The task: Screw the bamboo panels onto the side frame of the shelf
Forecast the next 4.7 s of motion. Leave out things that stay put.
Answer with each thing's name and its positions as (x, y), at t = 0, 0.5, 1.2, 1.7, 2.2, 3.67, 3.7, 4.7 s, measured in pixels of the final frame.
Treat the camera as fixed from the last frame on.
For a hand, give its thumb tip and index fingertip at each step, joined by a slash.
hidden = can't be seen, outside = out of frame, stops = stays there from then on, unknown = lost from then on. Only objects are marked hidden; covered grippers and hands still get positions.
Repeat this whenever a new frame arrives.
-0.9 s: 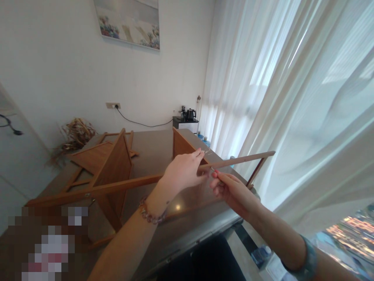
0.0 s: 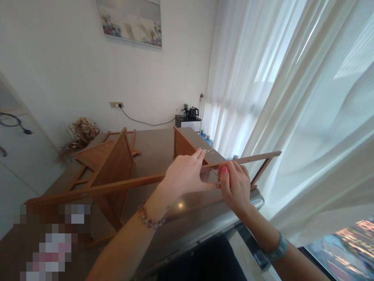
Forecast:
left hand: (218, 186)/(204, 151) (217, 183)/(204, 152) (216, 184)/(204, 152) (215, 182)/(204, 152) (214, 181)/(203, 152) (212, 171)/(204, 153) (212, 171)/(204, 153) (210, 173)/(204, 153)
right hand: (223, 169)/(220, 177) (218, 186)/(216, 183) (224, 177)/(219, 171) (220, 178)/(225, 190) (218, 179)/(218, 194) (227, 176)/(233, 191) (227, 175)/(233, 191) (218, 180)/(216, 179)

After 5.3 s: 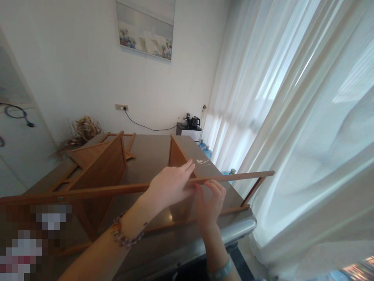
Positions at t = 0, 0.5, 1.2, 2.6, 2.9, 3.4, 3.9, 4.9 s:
right hand: (200, 185)/(204, 182) (199, 183)/(203, 182) (202, 184)/(201, 182) (206, 180)/(203, 182) (204, 180)/(204, 183) (201, 182)/(203, 181) stops

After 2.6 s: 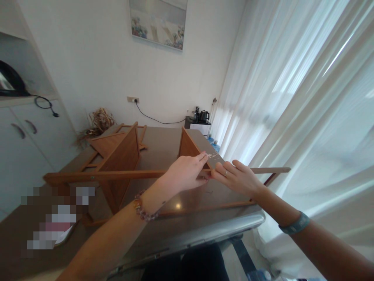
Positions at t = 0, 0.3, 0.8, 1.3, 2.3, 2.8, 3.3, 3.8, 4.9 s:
right hand: (219, 171)/(216, 173) (217, 171)/(216, 174) (213, 173)/(215, 172) (212, 174)/(216, 174) (213, 175)/(217, 175) (214, 174)/(215, 175) (213, 173)/(216, 174) stops

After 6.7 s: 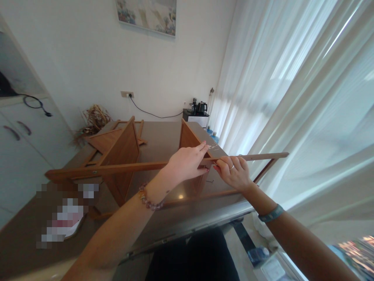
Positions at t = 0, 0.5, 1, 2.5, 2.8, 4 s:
bamboo shelf panel: (189, 137) (189, 138) (191, 138) (193, 134) (200, 133) (193, 85)
small metal screw: (214, 164) hidden hidden (222, 180) stops
bamboo side frame: (170, 165) (170, 165) (170, 166) (175, 165) (179, 165) (179, 165)
left hand: (207, 168)/(208, 147) (208, 169)/(207, 147) (208, 170)/(208, 147) (210, 169)/(214, 138) (215, 174)/(214, 138) (197, 100)/(187, 83)
right hand: (215, 165)/(217, 164) (227, 175)/(228, 179) (219, 175)/(221, 179) (197, 136)/(200, 138) (207, 129)/(205, 132) (220, 94)/(215, 99)

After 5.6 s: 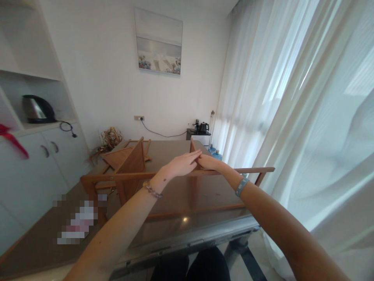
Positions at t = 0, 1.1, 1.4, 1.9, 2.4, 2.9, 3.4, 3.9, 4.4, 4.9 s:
bamboo shelf panel: (194, 160) (192, 170) (193, 170) (193, 170) (193, 171) (195, 172) (199, 184) (201, 164) (199, 164) (197, 166)
small metal screw: (218, 194) (218, 194) (218, 194) (218, 194) (218, 194) (219, 191) (221, 187) (211, 181) (209, 178) (207, 176)
bamboo side frame: (172, 174) (171, 174) (172, 174) (171, 174) (169, 174) (173, 174) (180, 174) (182, 171) (182, 169) (179, 172)
left hand: (196, 162)/(203, 152) (204, 183)/(202, 155) (203, 180)/(201, 155) (204, 179)/(201, 157) (203, 179)/(201, 158) (203, 179)/(201, 157) (203, 179)/(202, 158) (202, 178)/(202, 159) (199, 178)/(202, 159) unknown

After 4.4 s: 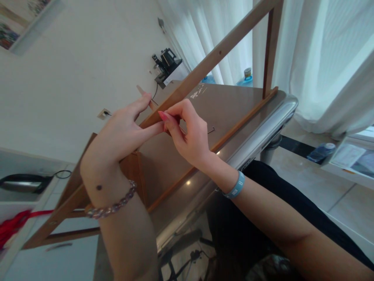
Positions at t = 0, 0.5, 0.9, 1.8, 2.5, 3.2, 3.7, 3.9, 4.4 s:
bamboo shelf panel: (151, 105) (152, 110) (153, 114) (131, 101) (129, 101) stops
bamboo side frame: (129, 137) (131, 144) (133, 149) (133, 153) stops
right hand: (163, 115)/(166, 123) (157, 114)/(170, 113) (160, 112)/(175, 82) (163, 114)/(171, 101) (167, 109)/(168, 101) (162, 112)/(169, 102) (163, 105)/(163, 97) (218, 89)/(211, 84) (212, 131)/(207, 127)

